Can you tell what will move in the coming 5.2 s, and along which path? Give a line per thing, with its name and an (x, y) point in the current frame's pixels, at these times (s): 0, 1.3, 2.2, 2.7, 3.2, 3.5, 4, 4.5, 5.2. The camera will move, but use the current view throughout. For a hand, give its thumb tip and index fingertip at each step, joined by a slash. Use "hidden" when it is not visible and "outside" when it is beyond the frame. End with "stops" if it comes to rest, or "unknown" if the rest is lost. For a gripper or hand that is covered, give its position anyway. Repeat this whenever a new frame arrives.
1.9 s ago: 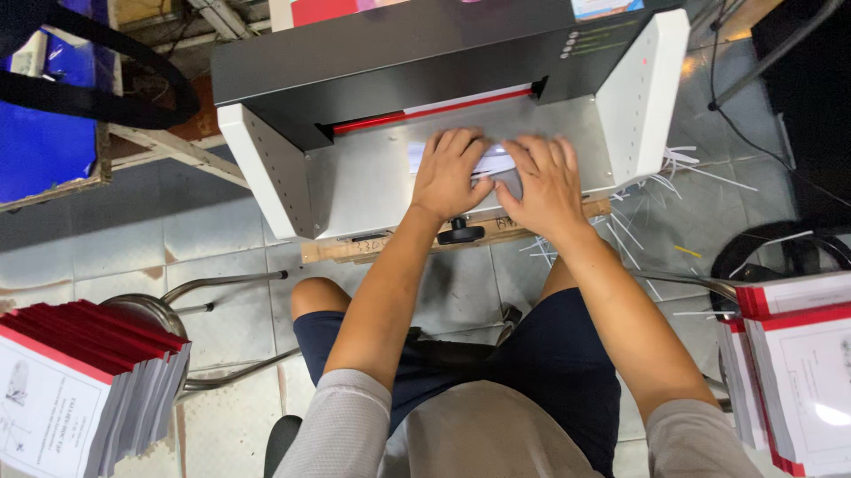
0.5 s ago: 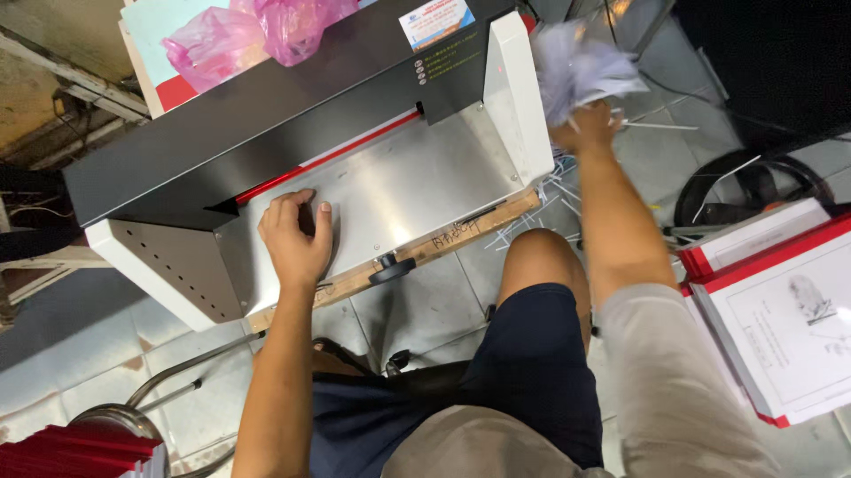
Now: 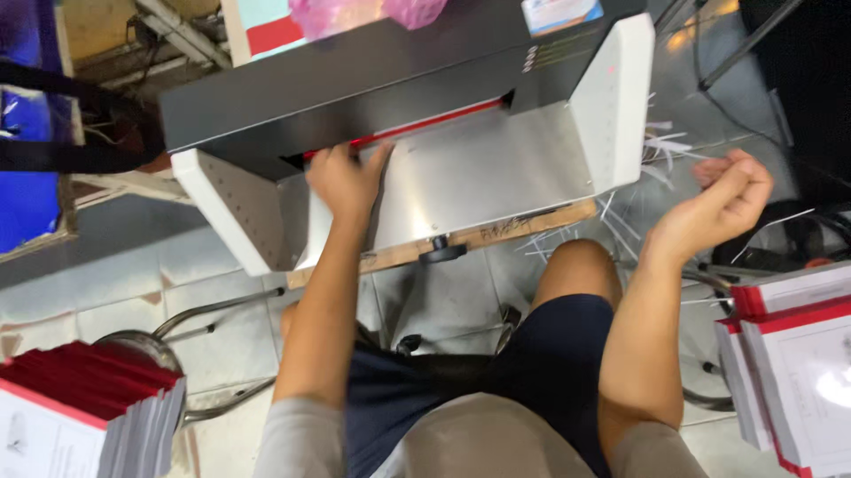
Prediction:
white booklets with red spines: (425, 118) (419, 148) (377, 376) outside (29, 464) stops
white booklets with red spines: (806, 392) (806, 392) (806, 392) (806, 392) (806, 392) (806, 392) (806, 392) (819, 357) (755, 367)
left hand: (390, 150)/(355, 157) (376, 214)/(369, 175) outside outside outside (227, 432)/(199, 416) (716, 329)/(699, 308) (772, 386)/(736, 382) (657, 357)/(643, 350)
right hand: (726, 168)/(716, 165) (475, 199)/(477, 167) (482, 413)/(470, 362) outside (53, 434)/(35, 401) (386, 361)/(372, 340) outside outside outside

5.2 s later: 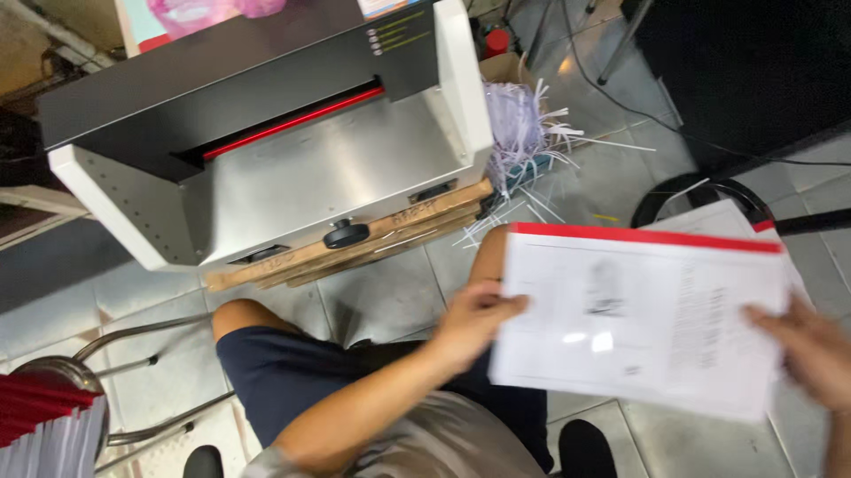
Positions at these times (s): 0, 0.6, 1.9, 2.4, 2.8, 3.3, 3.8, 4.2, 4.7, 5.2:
white booklets with red spines: (638, 316) (348, 207) (314, 175) (333, 140) (333, 119) (327, 107) stops
left hand: (523, 305)/(518, 304) (248, 179)/(246, 176) (324, 252)/(291, 230) (317, 193)/(291, 165) (308, 148)/(281, 145) (300, 125)/(281, 147) (295, 121)/(285, 145) (300, 123)/(284, 148) (288, 123)/(280, 136) (300, 125)/(282, 144)
right hand: (743, 309)/(736, 291) (432, 209)/(443, 183) (403, 202)/(406, 179) (399, 163)/(412, 146) (388, 123)/(419, 127) (380, 96)/(415, 111) stops

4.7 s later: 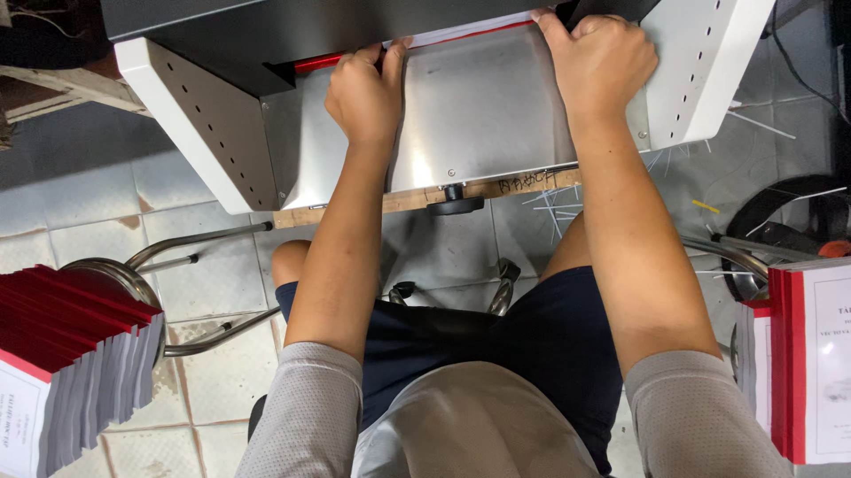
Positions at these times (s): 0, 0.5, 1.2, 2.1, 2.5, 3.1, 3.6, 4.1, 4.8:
white booklets with red spines: (463, 29) (462, 29) (465, 25) (447, 30) (443, 30) (467, 41) stops
left hand: (405, 39)/(386, 53) (418, 43)/(385, 66) (411, 36)/(385, 62) (413, 30)/(383, 50) (416, 36)/(385, 60) (382, 188)/(341, 175) (346, 207)/(259, 203) stops
right hand: (540, 15)/(582, 54) (544, 13)/(582, 57) (553, 13)/(585, 44) (560, 14)/(588, 35) (556, 13)/(584, 44) (620, 148)/(647, 138) (572, 169)/(665, 136) (580, 167)/(670, 142) (581, 166)/(672, 141)

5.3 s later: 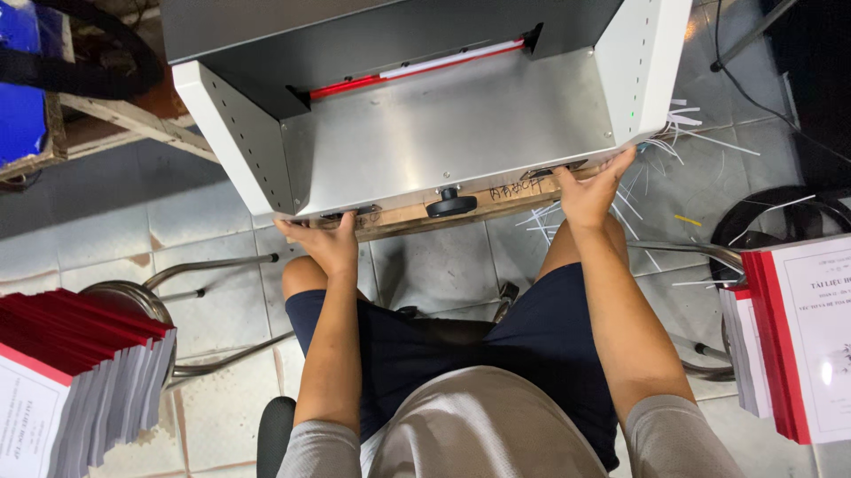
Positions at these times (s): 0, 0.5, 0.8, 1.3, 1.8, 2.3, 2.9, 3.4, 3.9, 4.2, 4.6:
bunch of white paper trimmings: hidden (453, 79) (453, 79) (453, 79) (453, 79) (453, 79) (453, 79) (453, 79) (453, 82) (457, 96) (485, 117)
left hand: (351, 210)/(278, 209) (351, 210)/(276, 212) (356, 210)/(279, 208) (357, 220)/(285, 204) (352, 221)/(287, 204) (350, 222)/(286, 203) (349, 232)/(283, 223) (430, 174)/(417, 150) (458, 123)/(440, 84) (451, 133)/(443, 84) (441, 130)/(437, 80)
right hand: (556, 165)/(630, 136) (557, 165)/(631, 136) (553, 169)/(623, 135) (562, 176)/(622, 131) (565, 176)/(621, 133) (564, 177)/(618, 136) (583, 199)/(622, 175) (505, 96)/(524, 69) (488, 96)/(521, 69) (475, 126)/(509, 60) (513, 133)/(523, 108)

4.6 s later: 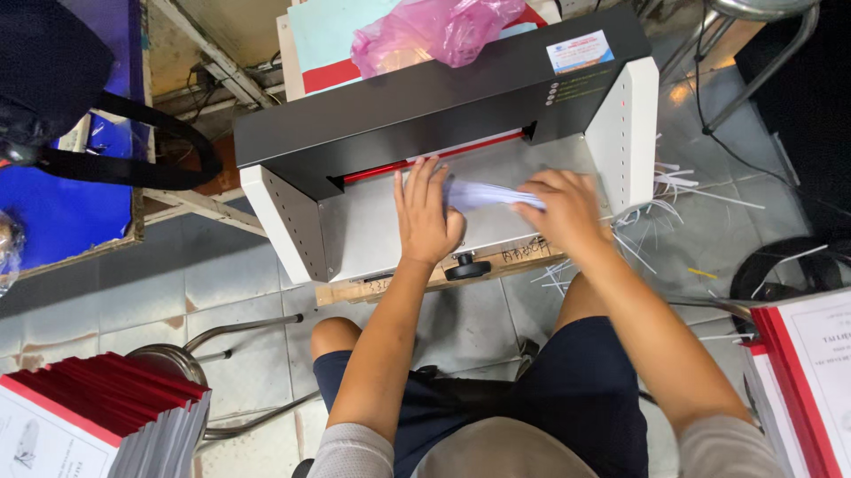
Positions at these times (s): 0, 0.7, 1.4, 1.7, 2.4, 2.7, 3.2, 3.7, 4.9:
white booklets with red spines: (465, 146) (465, 146) (465, 146) (465, 146) (459, 149) (455, 163) (476, 228) (330, 390) (49, 456)
bunch of white paper trimmings: (489, 197) (564, 264) hidden hidden hidden hidden hidden hidden hidden
left hand: (451, 210)/(446, 169) (444, 204)/(441, 164) (434, 165)/(405, 175) (422, 162)/(400, 180) (423, 170)/(410, 165) (413, 204)/(406, 178) (417, 292)/(416, 286) outside (211, 465)/(184, 452)
right hand: (515, 209)/(523, 187) (546, 250)/(554, 236) (739, 128)/(754, 123) (632, 177)/(622, 173) (495, 160)/(498, 140) (506, 204)/(509, 172) (534, 275)/(531, 262) (432, 434)/(423, 385) (353, 365)/(338, 338)

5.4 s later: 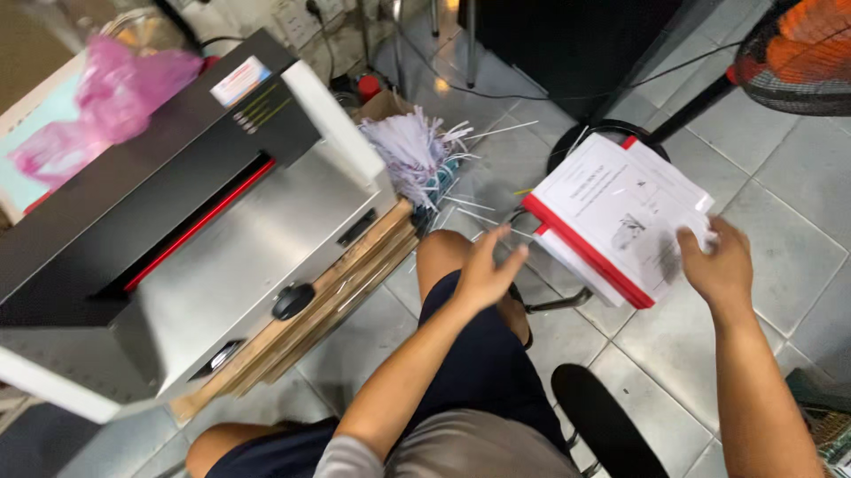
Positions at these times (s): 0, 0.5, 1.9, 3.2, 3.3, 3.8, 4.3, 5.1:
white booklets with red spines: (618, 219) (616, 219) (230, 279) (241, 214) (246, 206) (239, 180) (235, 177) (229, 182)
left hand: (520, 248)/(505, 228) (553, 192)/(534, 185) (240, 351)/(228, 348) (244, 277)/(215, 268) (246, 265)/(216, 258) (218, 211)/(202, 235) (202, 208)/(201, 236) (210, 205)/(198, 239)
right hand: (674, 233)/(699, 224) (675, 253)/(668, 261) (284, 310)/(301, 306) (312, 218)/(313, 194) (309, 202)/(313, 180) (282, 159)/(314, 153) (274, 148)/(313, 155) (278, 154)/(312, 155)

